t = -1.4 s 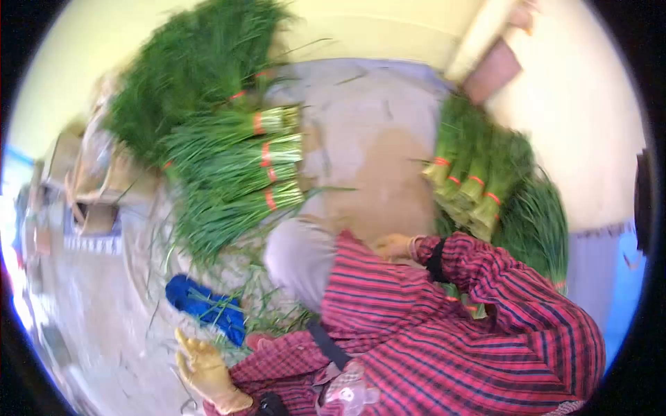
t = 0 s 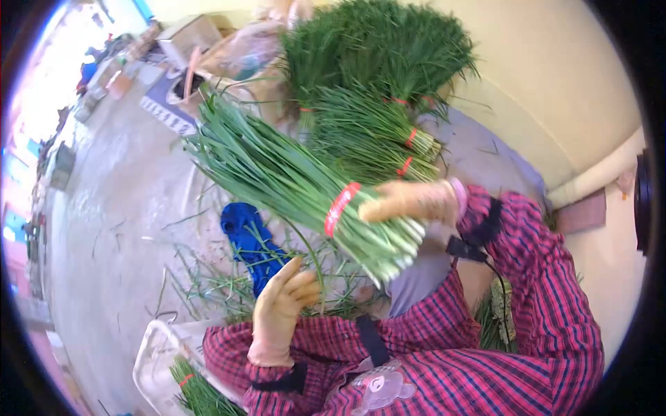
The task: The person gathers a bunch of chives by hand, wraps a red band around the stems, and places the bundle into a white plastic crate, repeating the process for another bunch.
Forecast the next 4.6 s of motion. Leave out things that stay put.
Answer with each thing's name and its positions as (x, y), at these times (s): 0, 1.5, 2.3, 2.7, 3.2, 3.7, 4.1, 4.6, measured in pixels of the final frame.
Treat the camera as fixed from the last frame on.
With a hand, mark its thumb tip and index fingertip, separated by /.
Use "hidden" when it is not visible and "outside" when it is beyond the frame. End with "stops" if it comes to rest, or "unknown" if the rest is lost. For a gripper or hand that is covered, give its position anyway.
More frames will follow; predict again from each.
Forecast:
chive bundle with red band: (297, 187) (271, 252) (273, 257) (273, 254) (267, 255) (279, 254) (280, 251) (274, 249)
left hand: (269, 280)/(295, 264) (262, 297)/(259, 287) (276, 289)/(272, 281) (277, 288)/(271, 278) (264, 286)/(263, 280) (279, 284)/(281, 275) (275, 285)/(275, 273) (274, 284)/(275, 274)
right hand: (357, 217)/(348, 226) (306, 253)/(306, 235) (265, 256)/(253, 234) (259, 216)/(260, 216) (365, 211)/(343, 225) (243, 233)/(238, 221) (251, 157)/(252, 155) (266, 248)/(244, 234)

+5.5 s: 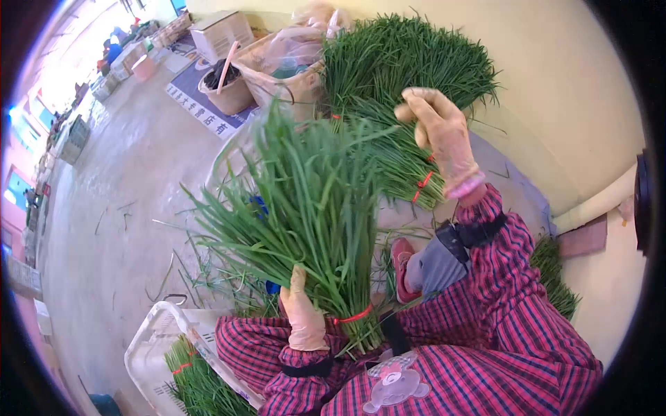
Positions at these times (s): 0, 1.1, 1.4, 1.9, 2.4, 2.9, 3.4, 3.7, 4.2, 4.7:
chive bundle with red band: (310, 231) (324, 225) (323, 226) (304, 236) (357, 229) (305, 219) (314, 229) (314, 231) (313, 213) (318, 220)
left hand: (295, 267)/(296, 261) (298, 268)/(305, 258) (296, 269)/(304, 259) (282, 265)/(292, 254) (296, 267)/(318, 271) (323, 258)/(315, 245) (307, 260)/(303, 251) (313, 263)/(309, 253) (323, 271)/(318, 259) (309, 265)/(305, 251)
right hand: (407, 100)/(400, 102) (363, 92)/(352, 95) (365, 97)/(358, 101) (384, 203)/(390, 168) (390, 246)/(368, 260) (332, 258)/(344, 209) (356, 227)/(356, 213) (366, 213)/(373, 193) (249, 248)/(249, 224) (285, 270)/(277, 255)

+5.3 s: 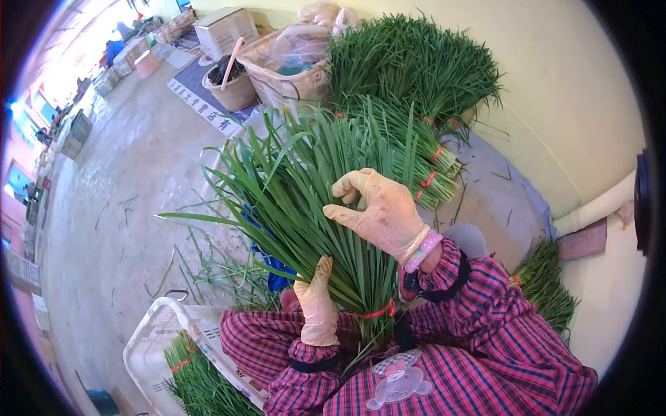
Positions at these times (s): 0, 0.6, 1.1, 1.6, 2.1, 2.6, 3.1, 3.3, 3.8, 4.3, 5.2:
chive bundle with red band: (328, 229) (327, 228) (325, 225) (331, 230) (328, 233) (327, 232) (327, 232) (327, 233) (314, 233) (319, 232) (320, 231)
left hand: (324, 261)/(317, 251) (319, 260)/(309, 248) (342, 258)/(324, 239) (324, 257)/(316, 244) (326, 257)/(319, 244) (327, 257)/(318, 243) (326, 257)/(319, 243) (326, 257)/(318, 243) (303, 256)/(305, 245) (317, 256)/(308, 242) (327, 256)/(315, 242)
right hand: (332, 212)/(345, 194) (368, 182)/(366, 182) (343, 238)/(353, 211) (361, 232)/(393, 183) (356, 237)/(355, 225) (351, 241)/(349, 225) (349, 244)/(349, 232) (349, 241)/(350, 231) (359, 249)/(354, 231) (342, 255)/(355, 213) (344, 244)/(357, 213)

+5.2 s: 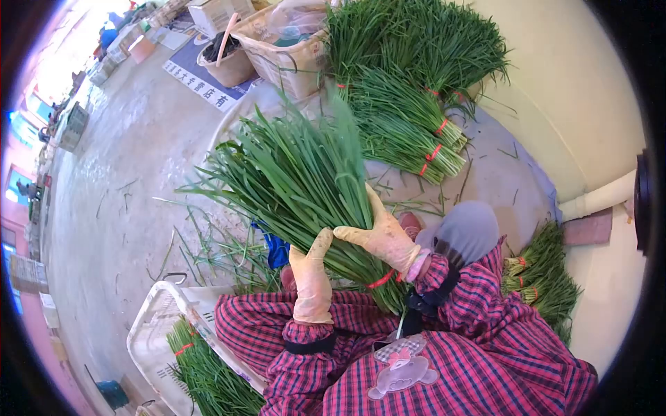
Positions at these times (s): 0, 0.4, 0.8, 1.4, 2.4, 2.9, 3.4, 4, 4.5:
chive bundle with red band: (317, 208) (327, 208) (358, 179) (308, 196) (298, 205) (295, 202) (318, 248) (360, 263) (524, 192)
left hand: (325, 234)/(312, 219) (323, 232)/(314, 217) (306, 233)/(304, 220) (335, 236)/(339, 225) (307, 230)/(333, 226) (320, 235)/(317, 220) (245, 242)/(261, 217) (228, 247)/(241, 225) (251, 238)/(262, 219)
right hand: (343, 221)/(357, 187) (357, 210)/(365, 189) (382, 164)/(373, 165) (362, 280)/(371, 231) (364, 260)/(363, 248) (360, 277)/(362, 233) (417, 323)/(403, 275) (482, 318)/(458, 291) (544, 287)/(525, 269)

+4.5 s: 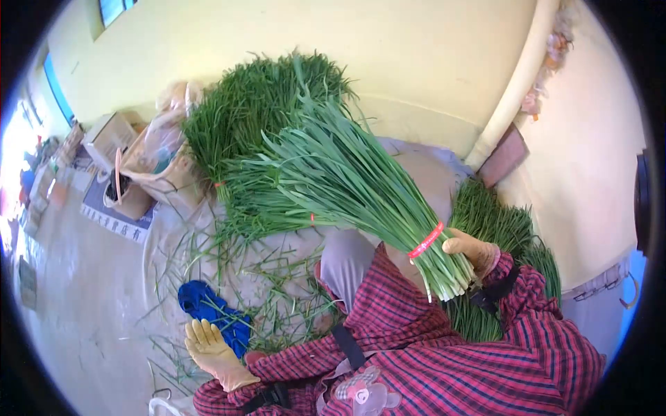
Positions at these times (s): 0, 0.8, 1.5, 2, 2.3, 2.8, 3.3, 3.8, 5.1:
chive bundle with red band: (364, 187) (314, 282) (302, 289) (327, 280) (319, 281) (323, 285) (320, 283) (320, 284) (316, 288)
left hand: (183, 339)/(186, 323) (216, 296)/(229, 266) (178, 316)/(189, 280) (203, 306)/(218, 281) (202, 301)/(211, 281) (217, 296)/(228, 282) (220, 295)/(230, 285) (211, 276)/(223, 259) (209, 259)/(215, 250)
right hand: (444, 247)/(419, 245) (455, 301)/(420, 267) (458, 292)/(427, 265) (458, 293)/(432, 257) (458, 294)/(429, 258) (459, 293)/(429, 257) (458, 295)/(426, 258) stops

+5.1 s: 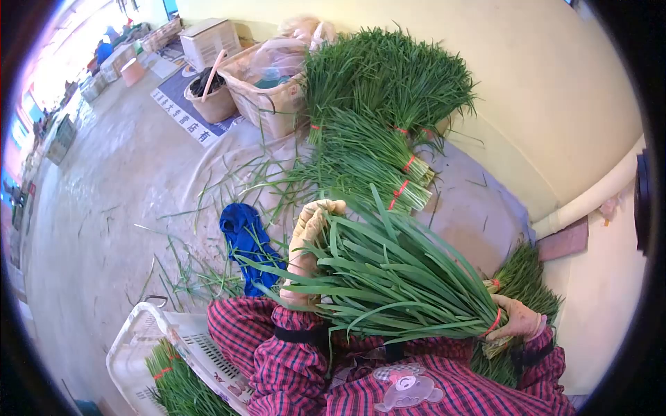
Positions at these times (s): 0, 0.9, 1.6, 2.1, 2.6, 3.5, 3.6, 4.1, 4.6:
chive bundle with red band: (401, 281) (409, 278) (412, 279) (460, 250) (528, 247) (540, 319) (545, 301) stops
left hand: (321, 209)/(329, 201) (310, 200)/(320, 189) (318, 196)/(332, 185) (285, 219)/(301, 205) (271, 229)/(284, 215) (275, 242)/(287, 237) (287, 244)/(295, 239) (302, 242)/(307, 238) (297, 242)/(303, 238)
right hand: (488, 342)/(482, 299) (488, 340)/(481, 298) (489, 338)/(480, 298) (528, 304)/(503, 292) (547, 273)/(527, 272) (516, 339)/(526, 339) (516, 325)/(531, 318) (420, 204)/(431, 183) (399, 185)/(402, 186)

